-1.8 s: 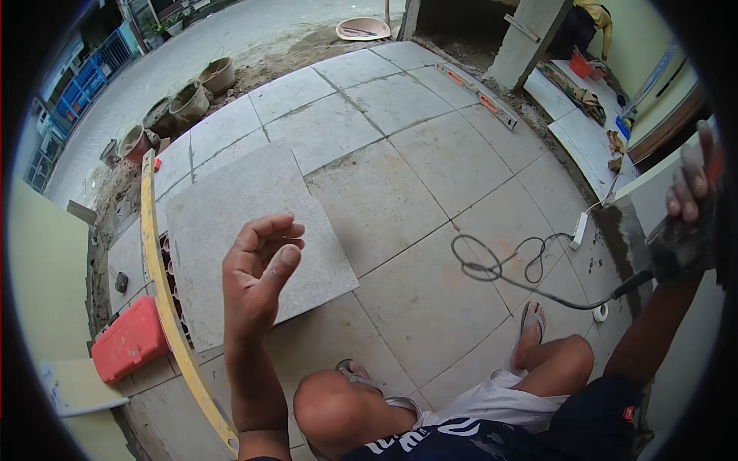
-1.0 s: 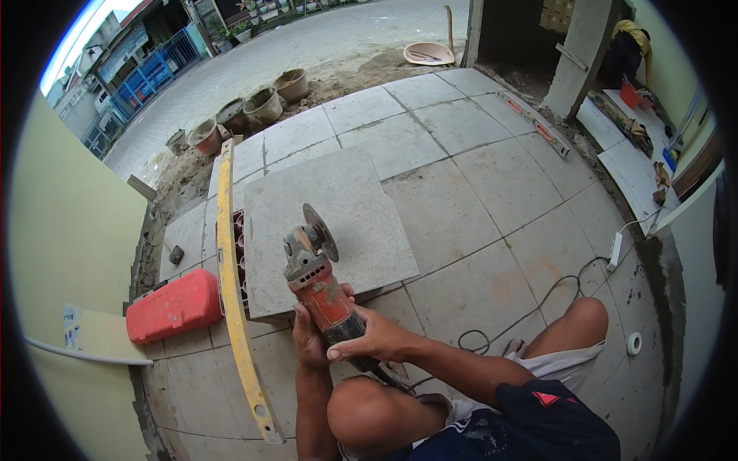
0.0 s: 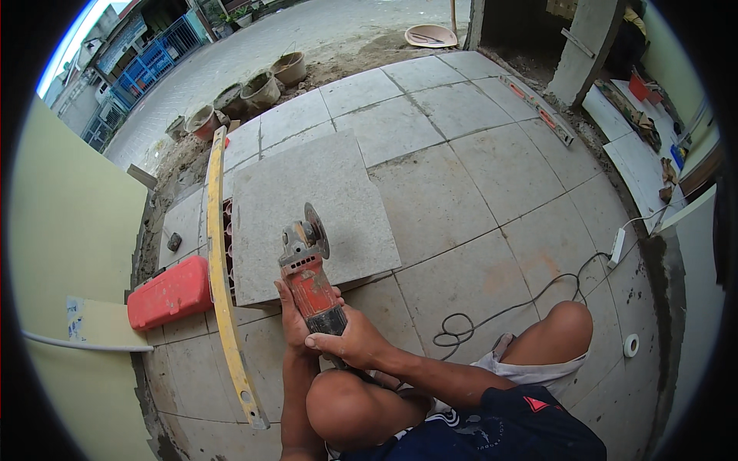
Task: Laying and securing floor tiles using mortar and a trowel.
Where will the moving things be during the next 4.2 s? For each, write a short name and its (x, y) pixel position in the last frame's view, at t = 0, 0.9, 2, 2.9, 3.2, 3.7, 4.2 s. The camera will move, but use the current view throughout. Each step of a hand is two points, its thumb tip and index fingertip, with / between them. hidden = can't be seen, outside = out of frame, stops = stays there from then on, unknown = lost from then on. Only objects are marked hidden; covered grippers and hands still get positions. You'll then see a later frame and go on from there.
red and black corded angle grinder: (310, 282) (339, 179) (341, 149) (343, 148) (341, 147) (341, 151) (344, 157)
left hand: (270, 280)/(318, 279) (309, 231)/(282, 210) unknown
right hand: (310, 343)/(312, 315) (327, 212)/(340, 211) (326, 163)/(339, 168) (324, 160)/(338, 162) (324, 159)/(338, 163) (325, 165)/(339, 169) (328, 174)/(342, 176)

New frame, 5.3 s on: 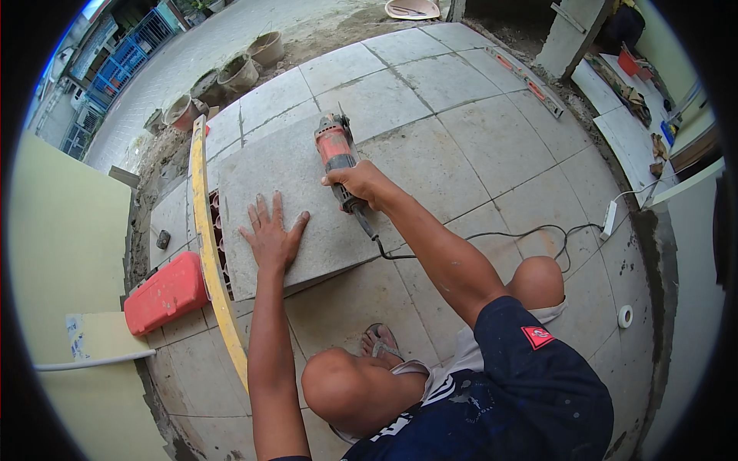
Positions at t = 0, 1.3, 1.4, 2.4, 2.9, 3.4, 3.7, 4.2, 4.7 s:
red and black corded angle grinder: (338, 157) (346, 179) (345, 180) (349, 191) (351, 197) (354, 204) (354, 207) (350, 194) (347, 188)
right hand: (325, 181)/(338, 186) (336, 209)/(350, 211) (336, 210)/(350, 211) (341, 224)/(356, 231) (344, 231)/(358, 234) (345, 238)/(360, 243) (347, 242)/(362, 249) (341, 226)/(356, 233) (337, 221)/(351, 230)

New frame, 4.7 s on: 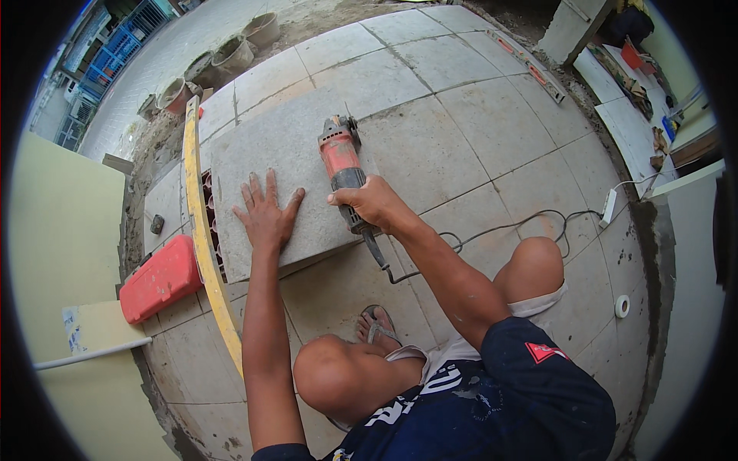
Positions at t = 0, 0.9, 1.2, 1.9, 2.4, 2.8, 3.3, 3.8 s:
red and black corded angle grinder: (343, 165) (350, 188) (352, 191) (357, 201) (359, 208) (360, 212) (362, 221) (366, 227)
right hand: (332, 198)/(347, 208) (344, 228)/(361, 233) (346, 230)/(362, 235) (351, 242)/(368, 246) (354, 249)/(370, 253) (356, 257)/(370, 253) (358, 267)/(374, 258) (362, 273)/(376, 269)

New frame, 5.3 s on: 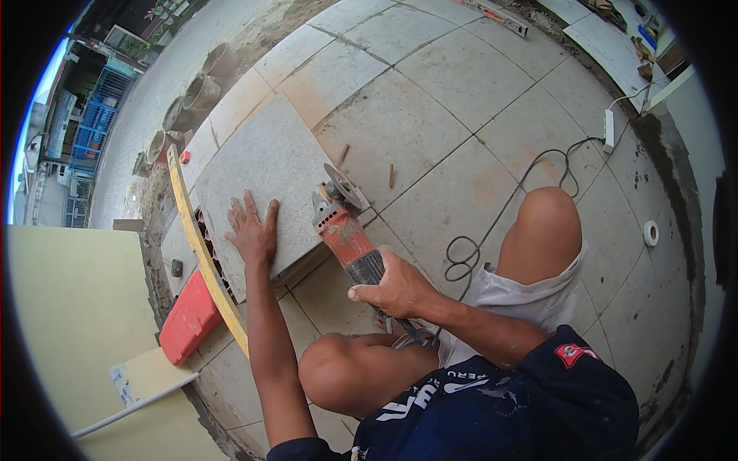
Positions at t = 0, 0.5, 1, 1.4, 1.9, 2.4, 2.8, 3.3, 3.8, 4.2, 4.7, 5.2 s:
red and black corded angle grinder: (347, 236) (350, 242) (354, 248) (357, 250) (360, 252) (347, 233) (347, 230) (296, 155) (280, 122) (305, 167) (334, 214) (346, 232)
right hand: (355, 293)/(379, 271) (359, 300)/(382, 278) (362, 305)/(385, 282) (364, 309)/(386, 285) (366, 310)/(388, 287) (353, 290)/(377, 269) (353, 288)/(376, 268) (289, 187)/(310, 193) (270, 147)/(287, 149) (308, 208)/(329, 212) (341, 266)/(359, 252) (354, 287)/(374, 265)

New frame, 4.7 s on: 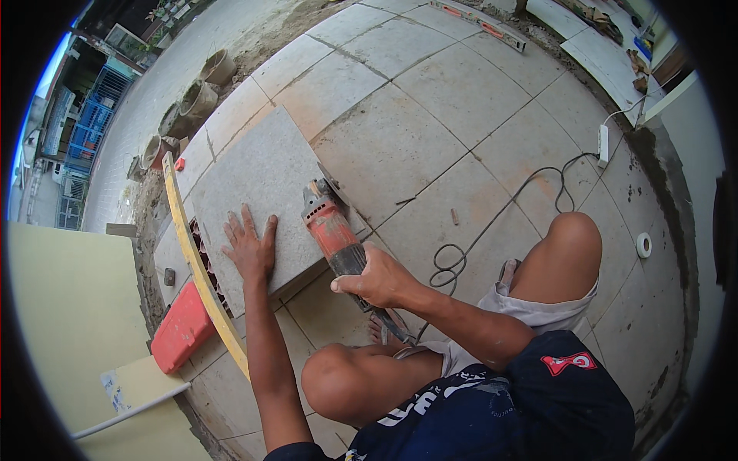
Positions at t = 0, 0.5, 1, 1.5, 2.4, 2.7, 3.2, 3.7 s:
red and black corded angle grinder: (332, 233) (352, 251) (368, 262) (368, 223) (414, 157) (424, 160) (427, 162) (417, 132)
right hand: (339, 284)/(356, 271) (352, 306)/(371, 283) (359, 321)/(379, 297) (361, 288)/(384, 261) (417, 203)/(435, 181) (440, 197)/(450, 174) (438, 201)/(456, 174) (422, 223)/(434, 216)

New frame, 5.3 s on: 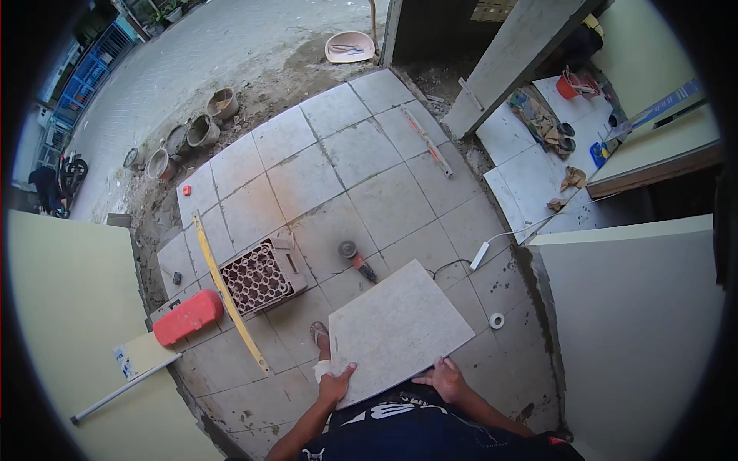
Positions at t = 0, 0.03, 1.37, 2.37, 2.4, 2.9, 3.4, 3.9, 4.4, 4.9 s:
large grey square floor tile: (394, 332) (401, 330) (356, 74) (291, 50) (286, 47) (215, 39) (201, 78) (177, 95) (123, 142) (103, 174)
left hand: (355, 371)/(342, 372) (360, 365)/(346, 366) (346, 95)/(342, 99) (290, 53)/(288, 58) (284, 50)/(282, 55) (217, 41)/(214, 46) (204, 66)/(205, 70) (174, 85)/(177, 87) (125, 126)/(127, 128) (99, 164)/(101, 167)
right hand: (438, 356)/(424, 354) (436, 350)/(426, 348) (421, 44)/(424, 49) (417, 21)/(420, 24) (408, 20)/(411, 24) (312, 10)/(315, 13) (178, 19)/(180, 20) (174, 57)/(176, 56) (110, 129)/(114, 129) (101, 174)/(104, 172)

